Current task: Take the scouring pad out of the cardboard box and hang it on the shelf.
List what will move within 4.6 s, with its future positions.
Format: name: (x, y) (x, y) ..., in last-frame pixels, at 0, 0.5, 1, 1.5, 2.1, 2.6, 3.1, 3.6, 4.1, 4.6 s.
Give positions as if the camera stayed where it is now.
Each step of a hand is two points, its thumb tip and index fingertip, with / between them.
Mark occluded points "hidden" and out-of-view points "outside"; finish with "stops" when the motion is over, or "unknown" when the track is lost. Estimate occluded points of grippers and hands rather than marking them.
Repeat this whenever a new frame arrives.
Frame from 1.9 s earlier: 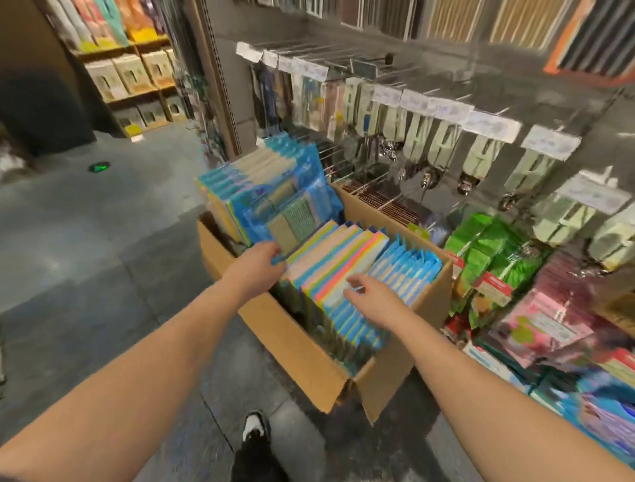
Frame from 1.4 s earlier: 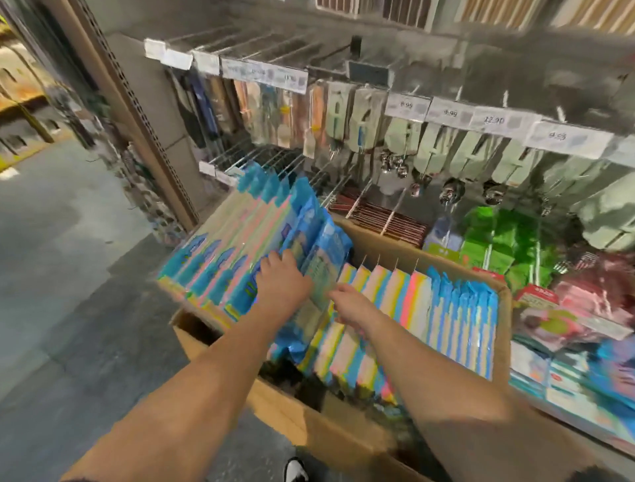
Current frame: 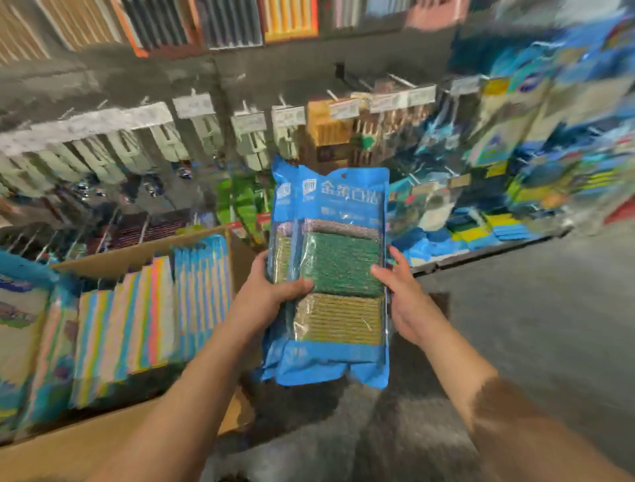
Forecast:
blue scouring pad pack (pink, green, gold): (339, 276) outside outside outside outside outside outside outside outside outside
blue scouring pad pack (pink, gold, green): (284, 266) outside outside outside outside outside outside outside outside outside
left hand: (312, 287)/(286, 257) outside/(625, 231) outside outside outside outside outside outside outside outside
right hand: (363, 263)/(381, 247) outside outside outside outside outside outside outside outside outside

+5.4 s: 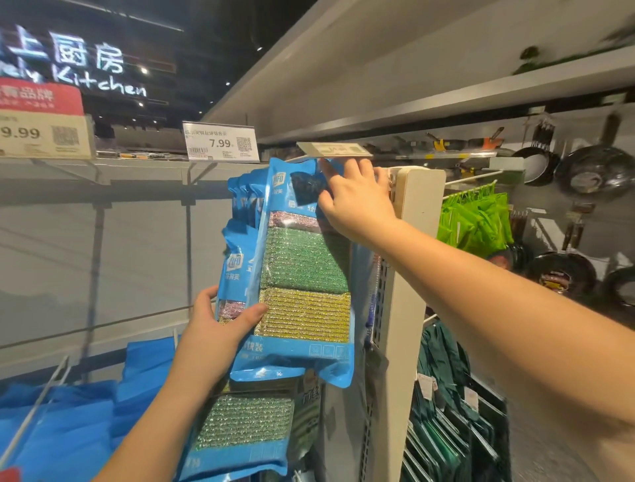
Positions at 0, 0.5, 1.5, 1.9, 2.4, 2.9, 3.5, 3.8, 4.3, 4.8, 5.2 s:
blue scouring pad pack (pink, green, gold): (304, 273) (298, 270) (297, 193) hidden hidden hidden hidden hidden hidden hidden hidden
blue scouring pad pack (pink, gold, green): (248, 391) (237, 374) (260, 307) (302, 268) (307, 267) (302, 267) (312, 269) (295, 272) (283, 255) (287, 269) (287, 269)
left hand: (269, 304)/(227, 288) (250, 303)/(221, 292) (263, 275)/(255, 265) (302, 231)/(293, 226) (300, 222)/(289, 220) (303, 221)/(291, 217) (305, 217)/(296, 216) (289, 222)/(280, 225) (278, 225)/(262, 233) (259, 284)/(247, 293) outside
right hand: (327, 186)/(333, 175) (300, 236)/(331, 217) (340, 179)/(339, 150) (341, 180)/(333, 169) (333, 218)/(336, 192) (338, 190)/(336, 165) (330, 180)/(325, 159) (325, 215)/(331, 193) (291, 275)/(321, 254) (310, 309)/(334, 285) outside

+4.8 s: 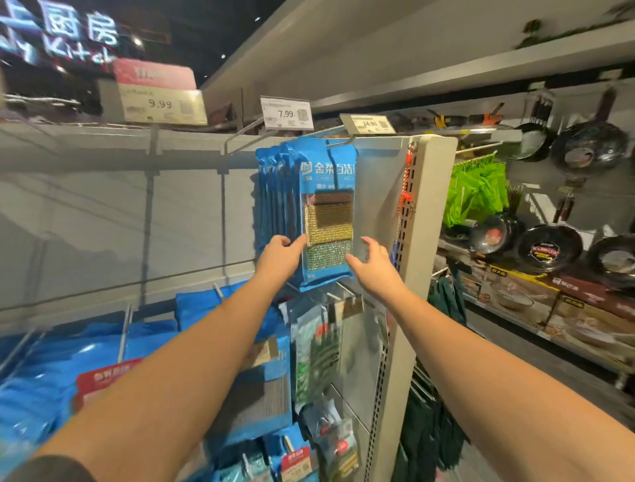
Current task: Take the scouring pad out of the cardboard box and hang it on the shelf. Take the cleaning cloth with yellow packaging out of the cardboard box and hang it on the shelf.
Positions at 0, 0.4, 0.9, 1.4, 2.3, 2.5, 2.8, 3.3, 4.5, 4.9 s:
left hand: (305, 234)/(291, 244) outside unknown
right hand: (346, 254)/(362, 237) outside/(310, 451) unknown

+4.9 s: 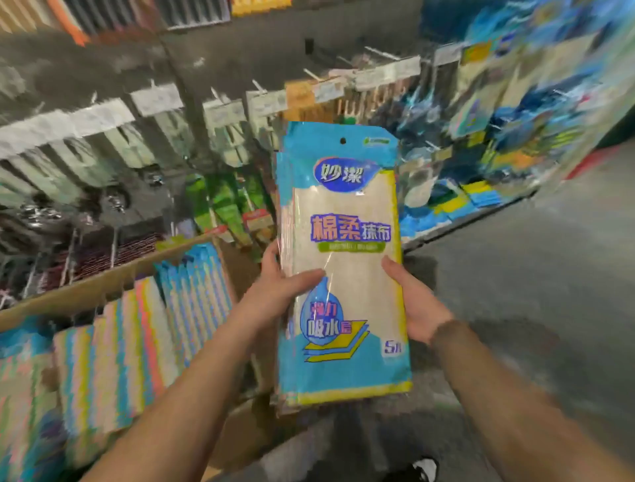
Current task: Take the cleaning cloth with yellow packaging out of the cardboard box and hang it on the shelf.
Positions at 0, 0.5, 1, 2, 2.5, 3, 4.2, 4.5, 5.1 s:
teal and yellow cleaning cloth pack: (345, 263) outside outside outside outside outside outside outside outside
teal and yellow cleaning cloth pack: (290, 258) (608, 213) outside outside outside outside outside outside outside
teal and yellow cleaning cloth pack: (282, 258) (607, 208) outside outside outside outside outside outside outside
left hand: (326, 278)/(294, 243) outside/(599, 188) outside outside outside outside outside outside outside
right hand: (371, 264)/(353, 270) outside outside outside outside outside outside outside outside

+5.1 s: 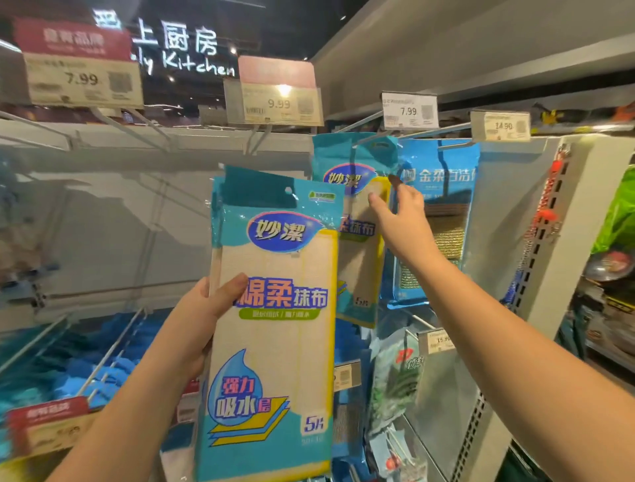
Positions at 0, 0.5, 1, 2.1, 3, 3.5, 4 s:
teal and yellow cleaning cloth pack: (359, 234) (363, 161) hidden hidden hidden hidden hidden
teal and yellow cleaning cloth pack: (273, 333) (339, 324) (396, 294) (386, 274) (350, 234) (371, 228) hidden
teal and yellow cleaning cloth pack: (215, 323) (291, 318) (334, 344) (329, 325) (258, 308) (308, 296) (368, 262)
left hand: (254, 285)/(252, 283) (312, 279)/(316, 280) (377, 244)/(374, 255) (358, 237)/(365, 241) (232, 250)/(233, 263) (285, 253)/(283, 259) (352, 233)/(348, 233)
right hand: (370, 196)/(388, 184) (380, 210)/(378, 198) (405, 167)/(407, 130) (415, 169)/(431, 144) (358, 219)/(384, 182) (392, 187)/(388, 174) (431, 129)/(417, 99)

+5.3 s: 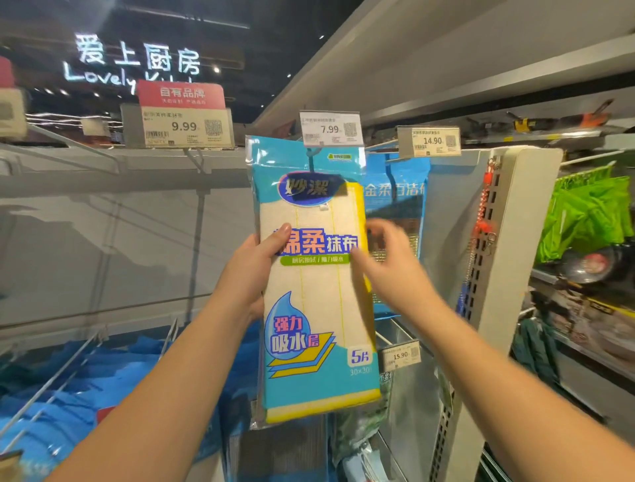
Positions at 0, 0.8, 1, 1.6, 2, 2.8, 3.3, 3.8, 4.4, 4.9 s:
teal and yellow cleaning cloth pack: (315, 278) (289, 245) (289, 244) (219, 350) (219, 350) hidden hidden hidden hidden hidden
left hand: (293, 228)/(290, 235) (268, 252)/(262, 259) (268, 252)/(263, 258) outside unknown
right hand: (352, 249)/(363, 225) (309, 283)/(339, 259) (312, 288)/(344, 263) outside unknown

